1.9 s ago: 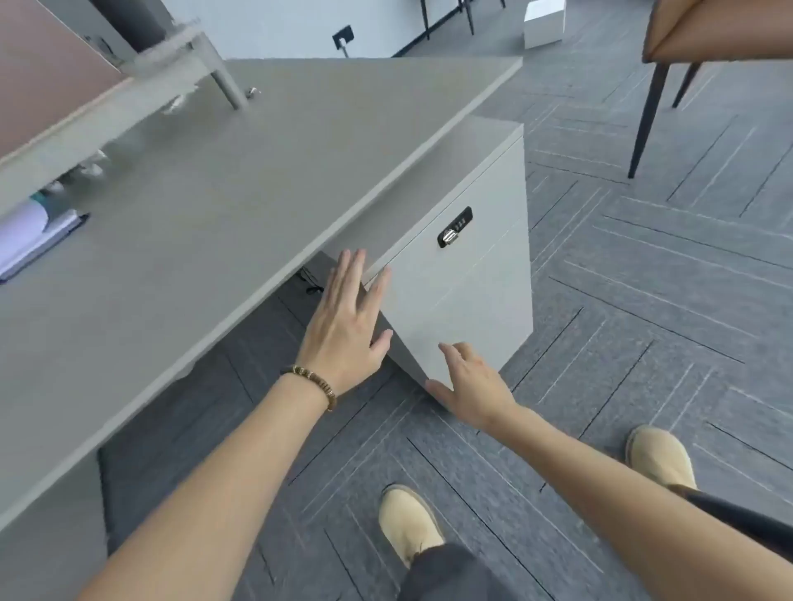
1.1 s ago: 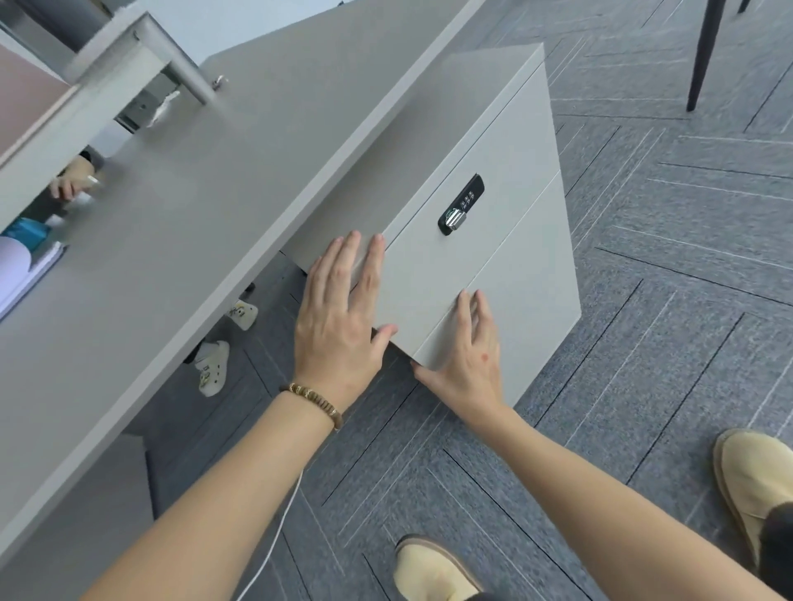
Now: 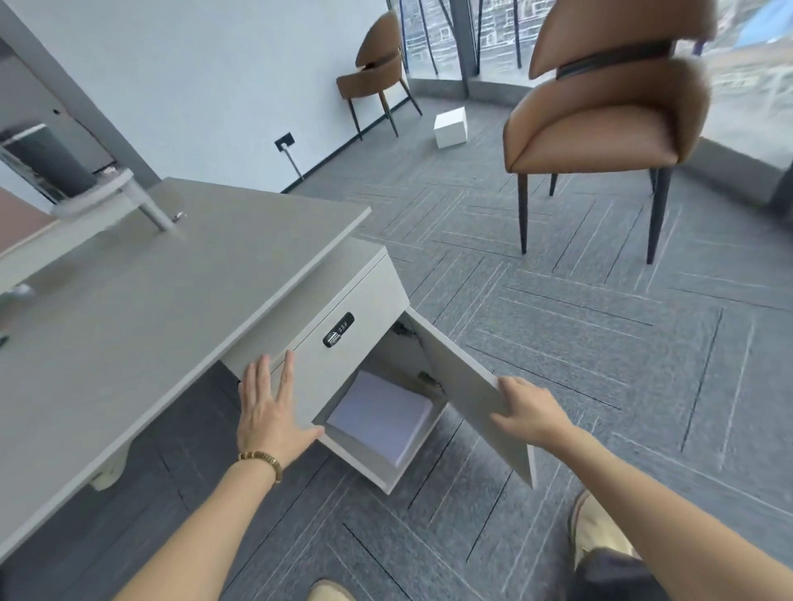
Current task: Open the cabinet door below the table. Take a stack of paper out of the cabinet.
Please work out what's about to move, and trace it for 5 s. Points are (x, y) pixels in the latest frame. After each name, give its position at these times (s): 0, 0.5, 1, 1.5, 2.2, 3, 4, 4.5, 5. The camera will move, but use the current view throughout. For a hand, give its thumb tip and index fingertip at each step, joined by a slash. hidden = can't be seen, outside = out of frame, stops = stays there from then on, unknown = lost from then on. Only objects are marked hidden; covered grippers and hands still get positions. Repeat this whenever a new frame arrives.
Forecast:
grey cabinet door: (471, 392) (483, 378) (498, 354) stops
stack of white paper: (380, 415) (380, 415) (380, 415) (380, 415) (381, 412) (397, 427) (404, 435) (411, 445) (411, 489)
left hand: (325, 426)/(282, 348) (330, 406)/(288, 356) (367, 406)/(332, 370) (395, 427)/(371, 417) (407, 448)/(382, 448) (420, 459)/(391, 469) (418, 464)/(403, 467) (423, 478)/(405, 478) (424, 550)/(399, 543)
right hand: (492, 415)/(504, 403) (459, 375)/(476, 337) (431, 360)/(437, 332) (411, 404)/(415, 388) (419, 414)/(419, 393) (438, 441)/(447, 427) (430, 442)/(438, 433) (439, 449)/(445, 433) (453, 500)/(466, 473)

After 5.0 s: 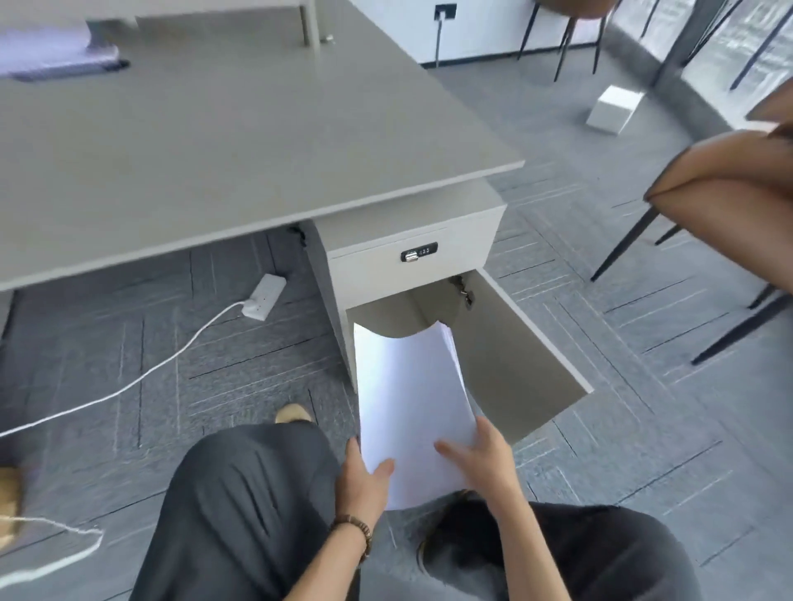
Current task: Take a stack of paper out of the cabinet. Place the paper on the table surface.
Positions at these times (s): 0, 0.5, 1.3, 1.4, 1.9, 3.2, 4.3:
stack of white paper: (411, 415) (381, 448) (181, 143) (184, 123) (138, 54) (148, 53) (154, 49)
left hand: (392, 460)/(373, 442) (339, 519)/(309, 469) (129, 250)/(74, 192) (136, 213)/(92, 168) (112, 152)/(55, 111) (104, 80)/(66, 51) (130, 98)/(111, 81)
right hand: (436, 443)/(456, 431) (436, 517)/(467, 491) (258, 194)/(279, 141) (248, 167)/(261, 122) (223, 121)/(223, 78) (188, 18)/(204, 3) (195, 42)/(200, 11)

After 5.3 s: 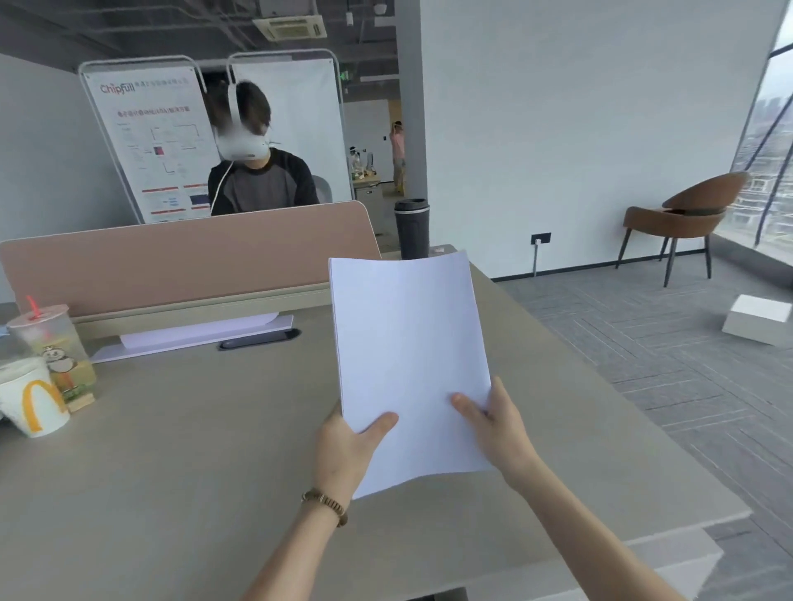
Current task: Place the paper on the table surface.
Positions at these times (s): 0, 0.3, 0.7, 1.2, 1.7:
stack of white paper: (411, 369) (475, 348) (491, 339) (494, 346) (489, 349)
left hand: (394, 417)/(380, 405) (459, 380)/(431, 375) (481, 359)/(456, 357) (479, 353)/(457, 356) (464, 353)/(442, 361)
right hand: (454, 396)/(463, 385) (514, 365)/(529, 363) (526, 345)/(537, 342) (521, 345)/(530, 344) (513, 349)/(536, 350)

